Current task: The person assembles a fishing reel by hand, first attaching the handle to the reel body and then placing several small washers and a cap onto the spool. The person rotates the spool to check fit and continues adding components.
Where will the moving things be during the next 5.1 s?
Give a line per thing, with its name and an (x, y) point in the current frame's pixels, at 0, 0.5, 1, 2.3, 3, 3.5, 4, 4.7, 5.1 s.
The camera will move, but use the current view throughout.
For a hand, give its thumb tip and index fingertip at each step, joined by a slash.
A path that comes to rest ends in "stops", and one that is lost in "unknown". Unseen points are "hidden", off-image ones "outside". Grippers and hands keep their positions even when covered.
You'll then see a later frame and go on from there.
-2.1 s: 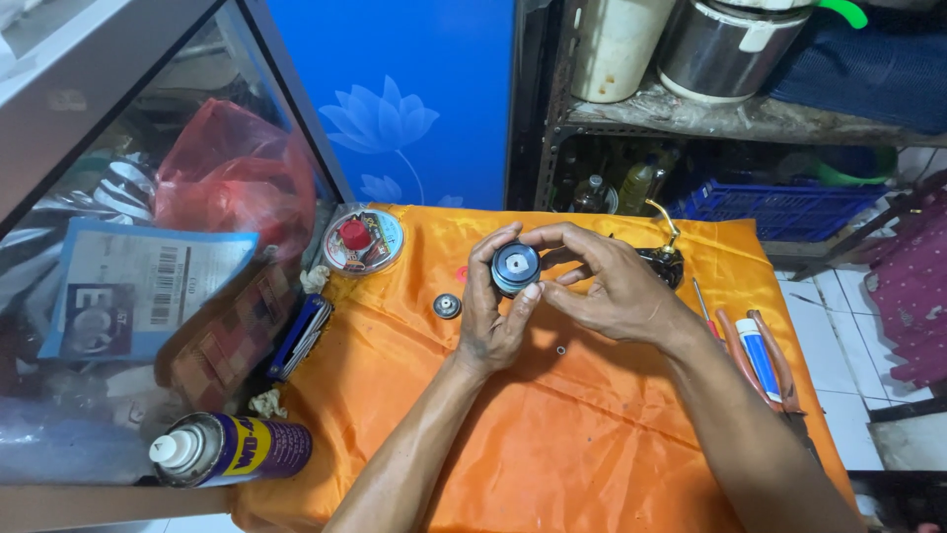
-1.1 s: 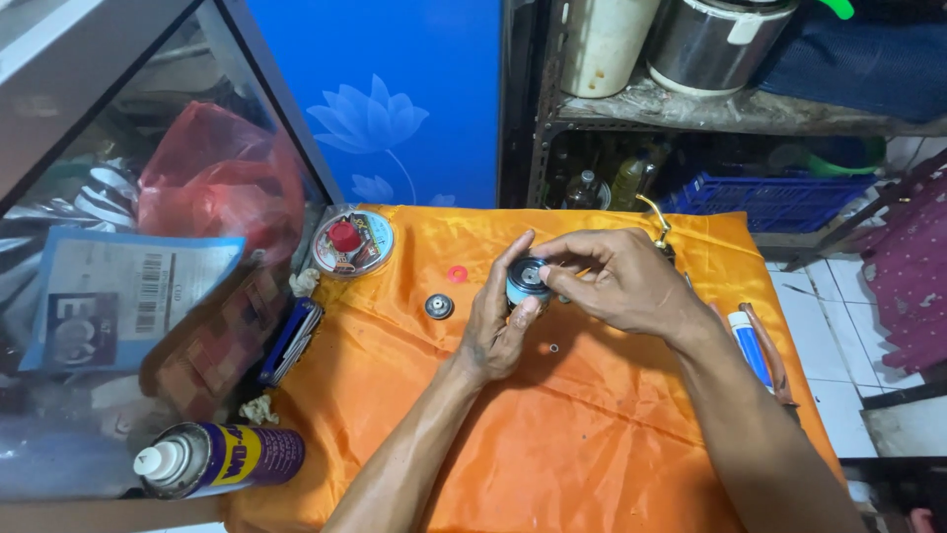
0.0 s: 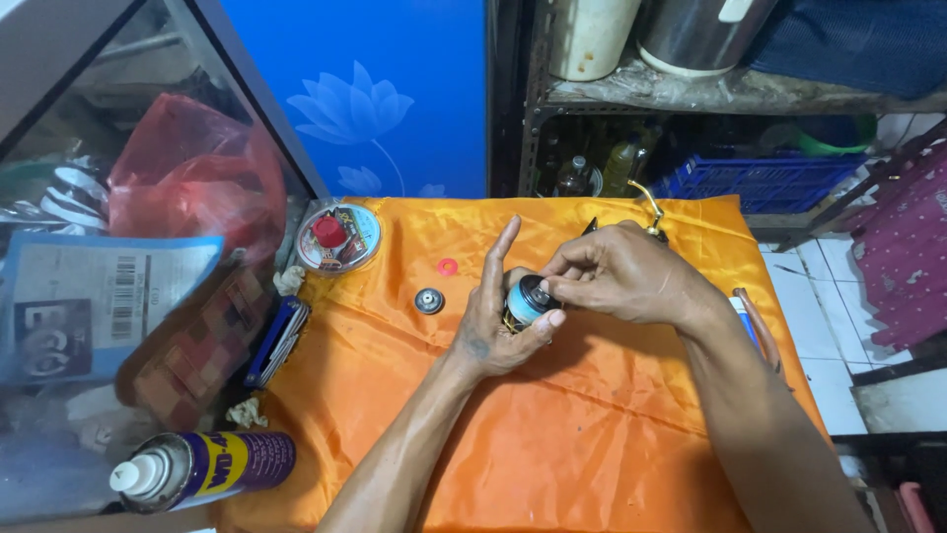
black fishing reel spool with blue line: (528, 301) (525, 302) (520, 305) (512, 307) stops
left hand: (558, 315)/(512, 223) (560, 320)/(512, 223) (558, 330)/(529, 229) (552, 318)/(538, 230) (550, 320)/(509, 227) (543, 322)/(508, 236) (541, 320)/(504, 228) (545, 326)/(518, 239) (545, 322)/(510, 234)
right hand: (548, 288)/(543, 290) (540, 294)/(544, 291) (537, 297)/(550, 304) (522, 286)/(514, 288) (531, 298)/(514, 292) (523, 301)/(531, 299) (525, 297)/(537, 300) stops

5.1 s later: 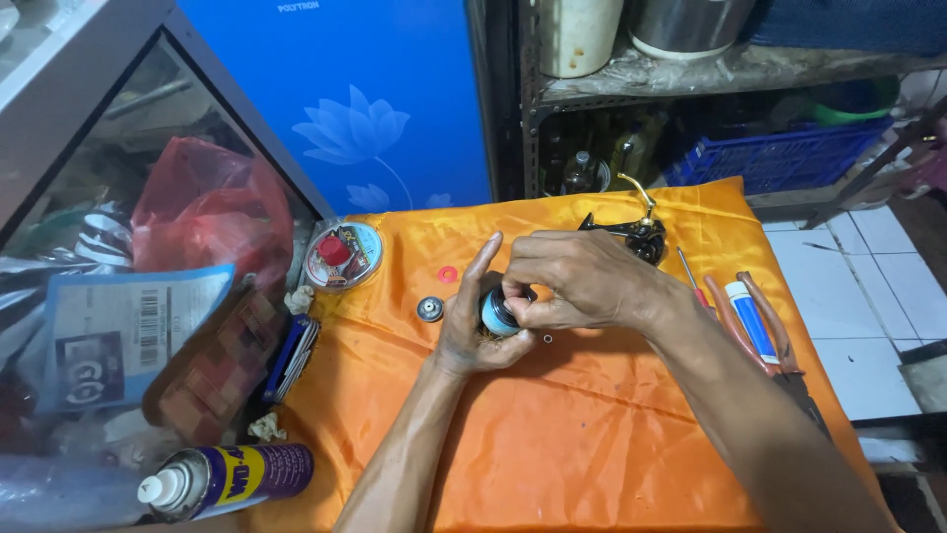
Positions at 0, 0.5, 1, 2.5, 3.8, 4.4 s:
black fishing reel spool with blue line: (500, 311) (492, 305) (480, 297) (479, 284) (476, 286) (481, 276)
left hand: (536, 323)/(493, 239) (528, 314)/(477, 231) (521, 295)/(449, 224) (473, 279)/(456, 232) (471, 280)/(447, 231) (489, 298)/(432, 228)
right hand: (513, 303)/(529, 299) (501, 295)/(525, 293) (514, 313)/(496, 296) (494, 307)/(469, 232) (494, 305)/(472, 241) (500, 295)/(481, 242)

